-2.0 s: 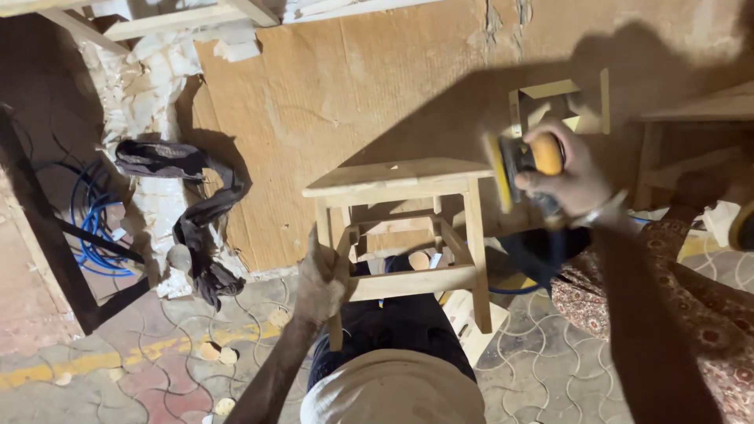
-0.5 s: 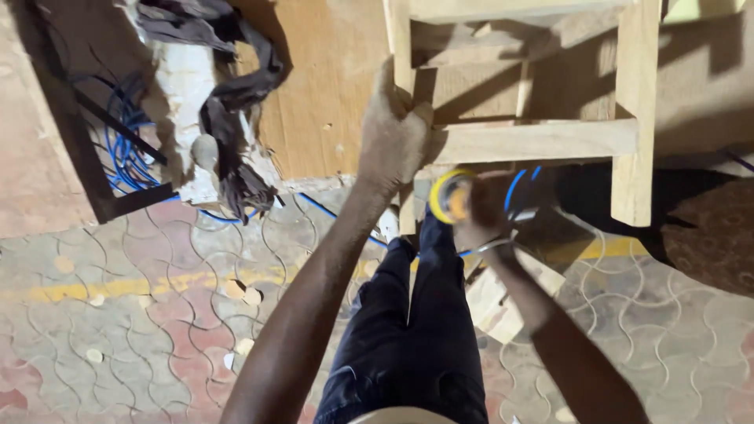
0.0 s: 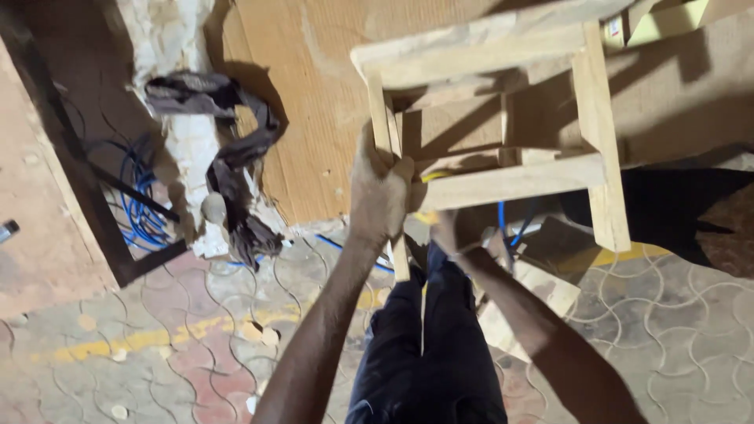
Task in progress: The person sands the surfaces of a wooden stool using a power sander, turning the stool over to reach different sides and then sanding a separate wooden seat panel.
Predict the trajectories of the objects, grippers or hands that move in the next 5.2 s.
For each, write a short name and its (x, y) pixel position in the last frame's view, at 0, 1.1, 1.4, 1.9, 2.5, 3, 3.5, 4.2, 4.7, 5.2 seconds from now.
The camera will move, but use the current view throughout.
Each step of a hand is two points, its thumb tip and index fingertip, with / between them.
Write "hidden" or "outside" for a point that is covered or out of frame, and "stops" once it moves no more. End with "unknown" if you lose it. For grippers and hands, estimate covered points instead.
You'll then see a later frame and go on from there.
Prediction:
wooden stool with slotted seat: (492, 124) (474, 110) (430, 133) (485, 92) (433, 162) (402, 122) stops
yellow and orange power sander: (436, 206) (472, 233) (559, 291) (595, 273) (562, 170) (320, 149) (475, 163) (489, 158) (491, 83) (487, 68)
left hand: (405, 164)/(379, 115) (471, 82)/(431, 76) (422, 31)/(440, 42) (328, 103)/(353, 79) (334, 167)/(322, 139) (306, 138)/(305, 112) (514, 159)/(512, 140) (505, 152)/(503, 145) (496, 90)/(500, 79) (501, 64)/(496, 72)
right hand: (432, 215)/(436, 192) (474, 245)/(485, 215) (544, 300)/(574, 287) (579, 281)/(622, 271) (549, 194)/(600, 142) (324, 171)/(329, 148) (487, 189)/(485, 149) (475, 181)/(488, 150) (455, 108)/(474, 73) (450, 117)/(462, 78)

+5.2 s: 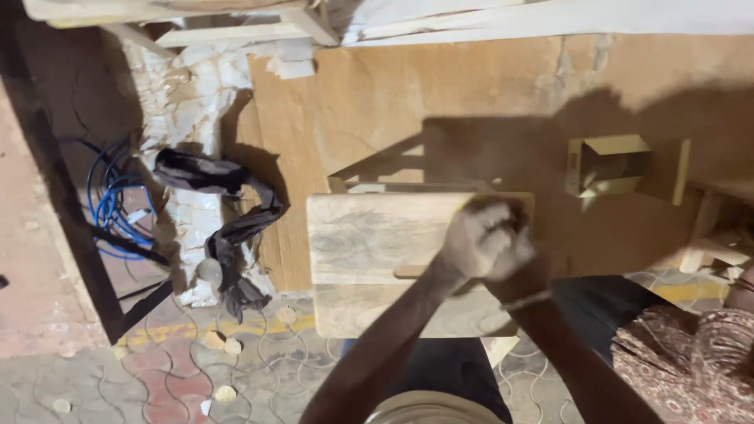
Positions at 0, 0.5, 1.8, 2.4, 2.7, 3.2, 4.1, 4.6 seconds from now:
yellow and orange power sander: (495, 227) (374, 211) (471, 232) (414, 310) (433, 308) (468, 317) (493, 263) (385, 235)
left hand: (507, 237)/(502, 238) (382, 217)/(390, 202) (478, 238)/(482, 223) (419, 331)/(426, 304) (446, 332)/(442, 324) (479, 339)/(483, 314) (509, 258)/(510, 249) (381, 242)/(392, 211)
right hand: (459, 249)/(473, 223) (375, 229)/(388, 206) (446, 218)/(462, 208) (410, 318)/(418, 299) (424, 309)/(433, 289) (452, 326)/(461, 314) (475, 264)/(490, 239) (365, 257)/(375, 241)

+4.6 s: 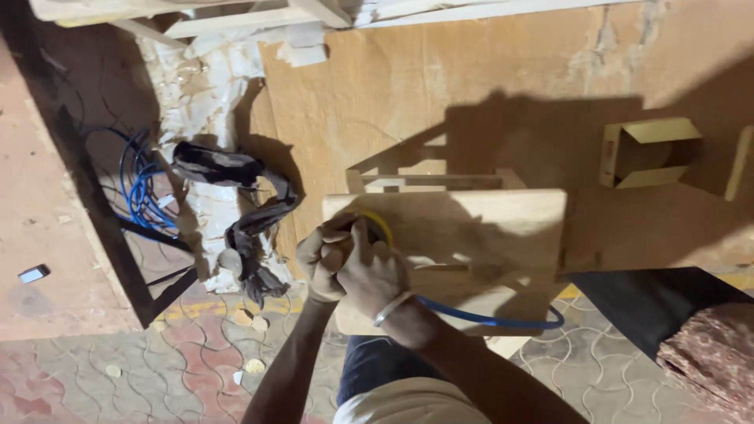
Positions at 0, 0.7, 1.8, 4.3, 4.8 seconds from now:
wooden stool with slotted seat: (443, 261) (443, 261) (414, 236) (452, 244) (446, 234)
yellow and orange power sander: (357, 239) (469, 277) (526, 222) (422, 339) (485, 294)
left hand: (344, 250)/(357, 218) (421, 262)/(396, 218) (399, 245)/(376, 197) (430, 234)/(409, 188) (415, 216)/(398, 187)
right hand: (343, 260)/(353, 243) (461, 285)/(483, 251) (511, 235)/(549, 208) (411, 332)/(425, 334) (475, 289)/(513, 285)

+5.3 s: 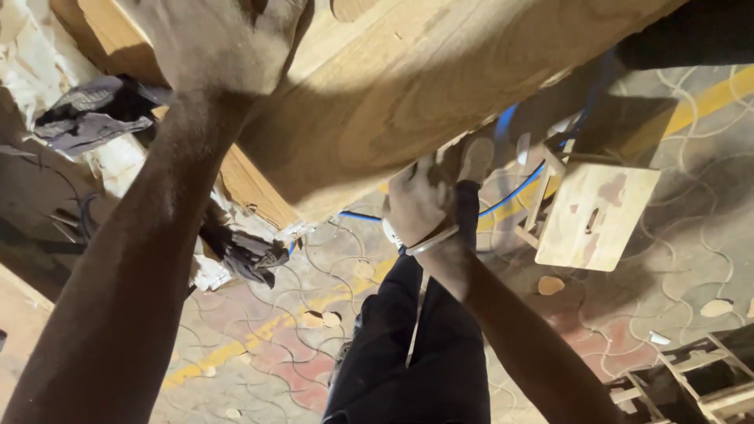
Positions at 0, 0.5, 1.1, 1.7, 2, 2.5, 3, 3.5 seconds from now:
wooden stool with slotted seat: (376, 26) (360, 31) (354, 19) (339, 2) (358, 18) outside outside outside
yellow and orange power sander: (430, 171) (548, 122) outside outside (628, 61) (615, 157) outside outside
right hand: (405, 179)/(416, 141) (529, 123)/(585, 77) outside outside (611, 94)/(651, 21) (601, 180)/(659, 133) outside outside

